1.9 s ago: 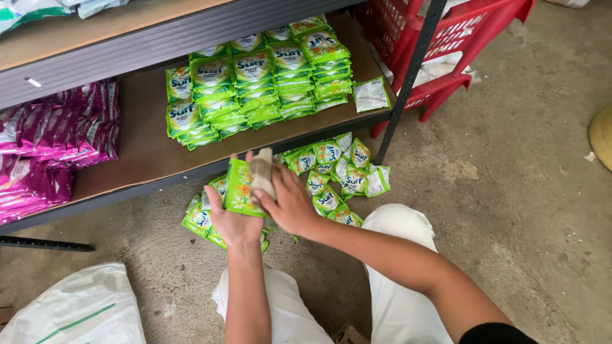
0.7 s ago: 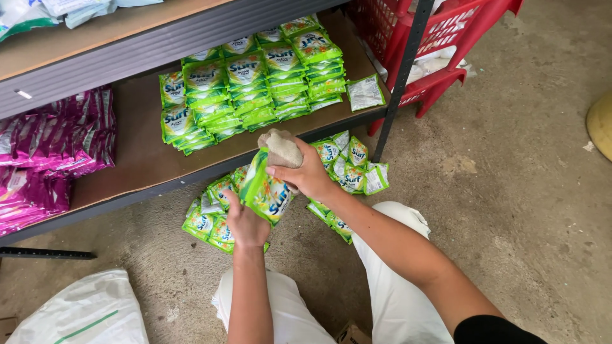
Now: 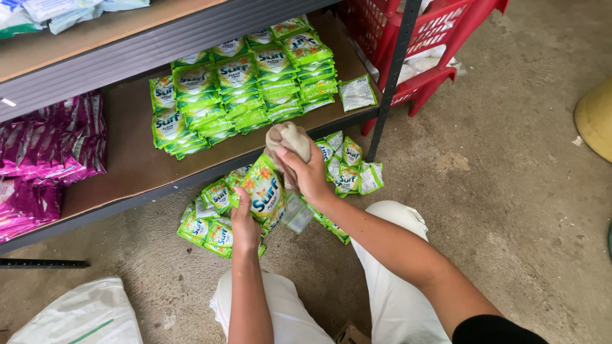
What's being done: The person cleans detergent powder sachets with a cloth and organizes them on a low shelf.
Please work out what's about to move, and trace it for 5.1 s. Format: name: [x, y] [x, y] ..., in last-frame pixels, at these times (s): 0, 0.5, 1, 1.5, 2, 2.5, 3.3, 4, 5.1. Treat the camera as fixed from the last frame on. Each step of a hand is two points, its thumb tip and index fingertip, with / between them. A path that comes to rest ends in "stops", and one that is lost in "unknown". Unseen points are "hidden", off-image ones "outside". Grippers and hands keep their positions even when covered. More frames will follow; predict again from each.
green Surf detergent sachet strip: [262, 191] [237, 186] [245, 183] [235, 169] [239, 177] [235, 177] [241, 200] [221, 179] [235, 187]
brown and beige striped cloth: [288, 145] [287, 152] [267, 162] [264, 183] [260, 175] [261, 173] [264, 172] [250, 192] [262, 179]
left hand: [237, 188]/[255, 177] [211, 189]/[224, 163] [233, 194]/[246, 172] [231, 190]/[250, 171] [250, 193]/[259, 181] [243, 194]/[251, 182] [193, 200]/[228, 174] [206, 190]/[238, 162] [225, 193]/[221, 166]
right hand: [280, 151]/[280, 135] [274, 173]/[285, 152] [261, 171]/[263, 157] [249, 213]/[251, 183] [255, 195]/[266, 165] [251, 206]/[253, 171] [248, 189]/[258, 166] [240, 240]/[236, 203] [258, 190]/[257, 167]

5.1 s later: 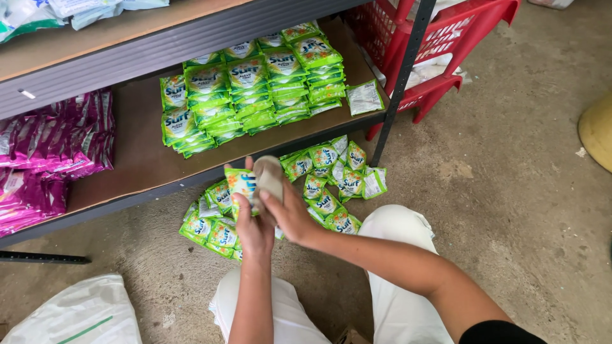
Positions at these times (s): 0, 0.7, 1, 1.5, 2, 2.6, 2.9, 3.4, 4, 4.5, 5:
green Surf detergent sachet strip: [242, 186] [245, 187] [266, 193] [256, 194] [235, 176] [257, 189] [255, 191] [283, 181] [279, 165] [251, 191] [249, 187]
brown and beige striped cloth: [269, 180] [271, 184] [285, 157] [285, 162] [256, 184] [281, 222] [281, 212] [310, 190] [294, 182] [290, 182] [305, 174]
left hand: [232, 192]/[228, 165] [237, 193]/[235, 167] [259, 191]/[257, 165] [254, 190]/[246, 163] [231, 196]/[242, 170] [233, 190]/[244, 162] [241, 188]/[243, 161] [294, 191]/[281, 179] [272, 198]/[246, 165] [287, 208]/[279, 188] [245, 195]/[247, 175]
right hand: [264, 190]/[263, 167] [265, 196]/[268, 170] [281, 159]/[282, 147] [278, 166]/[285, 147] [251, 210]/[254, 175] [274, 183]/[268, 185] [268, 193]/[262, 185] [286, 170]/[288, 167] [289, 160]/[286, 149] [284, 170]/[272, 157] [320, 136]/[303, 129]

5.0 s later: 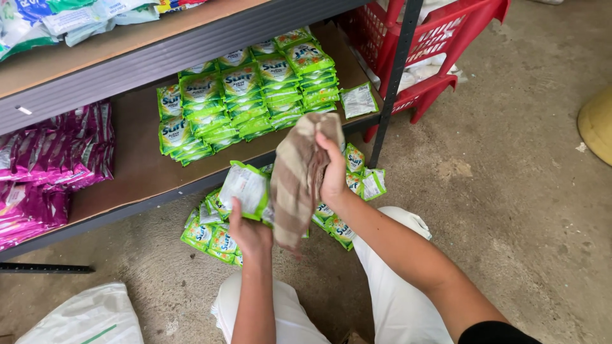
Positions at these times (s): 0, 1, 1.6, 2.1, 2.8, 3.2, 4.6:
green Surf detergent sachet strip: [245, 191] [227, 181] [217, 184] [279, 225] [253, 200] [260, 188] [279, 214]
brown and beige striped cloth: [299, 177] [254, 194] [245, 212] [264, 171] [279, 188] [293, 168] [273, 159]
left hand: [240, 199]/[243, 179] [238, 199]/[256, 174] [200, 207]/[225, 171] [253, 203]/[268, 186] [230, 206]/[251, 188] [292, 229]/[288, 198] [259, 206]/[280, 184]
right hand: [313, 138]/[297, 131] [249, 221]/[245, 180] [241, 248]/[235, 210] [260, 195]/[269, 165] [276, 210]/[264, 185] [272, 183]/[269, 162] [269, 171]/[271, 151]

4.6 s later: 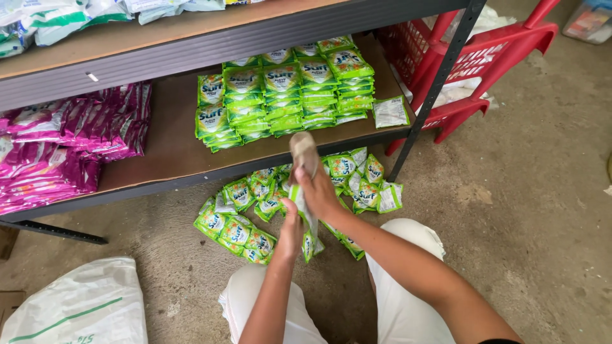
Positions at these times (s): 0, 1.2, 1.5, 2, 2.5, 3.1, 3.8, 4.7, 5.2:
green Surf detergent sachet strip: [302, 210] [288, 199] [274, 204] [295, 196] [276, 197] [295, 191] [285, 189] [290, 195] [333, 223]
brown and beige striped cloth: [304, 157] [302, 156] [295, 180] [309, 156] [330, 161] [315, 176] [307, 182] [319, 173] [290, 191]
left hand: [285, 199]/[305, 182] [238, 197]/[288, 175] [199, 202]/[261, 168] [281, 206]/[292, 187] [247, 187]/[269, 170] [284, 200]/[306, 186] [279, 195]/[303, 184] [257, 195]/[296, 180] [254, 193]/[284, 174]
right hand: [300, 167]/[302, 149] [299, 161]/[296, 157] [296, 207]/[281, 177] [295, 183]/[293, 165] [336, 155]/[332, 137] [306, 156]/[305, 163] [298, 184]/[296, 199] [301, 169]/[309, 142] [278, 216]/[278, 215]

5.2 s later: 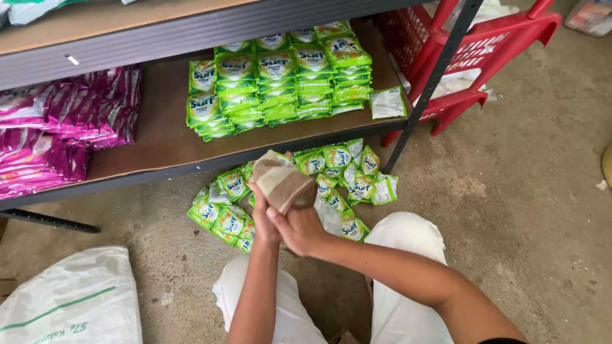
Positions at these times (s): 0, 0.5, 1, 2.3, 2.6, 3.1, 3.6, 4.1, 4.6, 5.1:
green Surf detergent sachet strip: [327, 216] [273, 182] [281, 186] [318, 222] [276, 187] [246, 174] [265, 188] [261, 190] [256, 184] [283, 193]
brown and beige striped cloth: [284, 183] [304, 176] [309, 157] [279, 188] [303, 165] [278, 206] [304, 183] [314, 178] [290, 195] [298, 164]
left hand: [247, 185]/[278, 165] [224, 187]/[269, 153] [246, 184]/[286, 166] [236, 179]/[268, 156] [248, 185]/[274, 161] [230, 186]/[246, 158] [219, 185]/[251, 156] [205, 187]/[236, 156] [242, 183]/[244, 157] [238, 186]/[267, 160]
right hand: [272, 209]/[272, 207] [303, 159]/[291, 176] [294, 158]/[291, 157] [269, 217]/[264, 207] [296, 159]/[288, 159] [264, 234]/[260, 221] [295, 167]/[287, 161] [313, 141]/[304, 156] [291, 174]/[278, 176] [310, 166]/[283, 169]

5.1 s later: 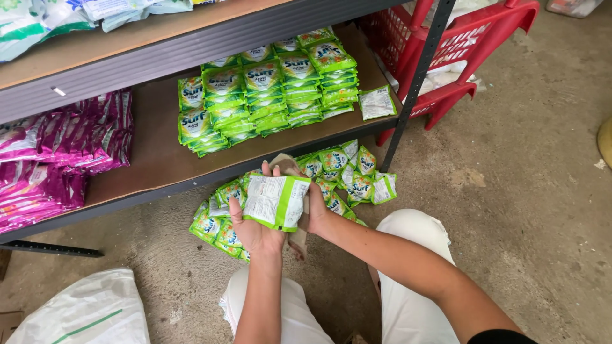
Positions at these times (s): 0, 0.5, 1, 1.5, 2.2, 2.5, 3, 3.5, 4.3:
green Surf detergent sachet strip: [275, 201] [255, 200] [258, 205] [273, 224] [309, 187] [322, 199] [336, 192] [304, 187] [294, 196]
brown and beige striped cloth: [290, 170] [315, 187] [341, 234] stops
left hand: [230, 197]/[256, 169] [196, 206]/[216, 175] [199, 206]/[229, 175] [213, 195]/[249, 174] [285, 201]/[320, 197] [267, 200]/[287, 188] [255, 192]/[254, 183] [261, 191]/[290, 182] [273, 191]/[280, 186]
right hand: [301, 171]/[275, 177] [288, 165]/[292, 161] [295, 190]/[291, 151] [280, 216]/[278, 190] [303, 189]/[306, 178] [320, 206]/[329, 193] [430, 169]/[388, 156] [298, 175]/[301, 166] [311, 161]/[314, 201]

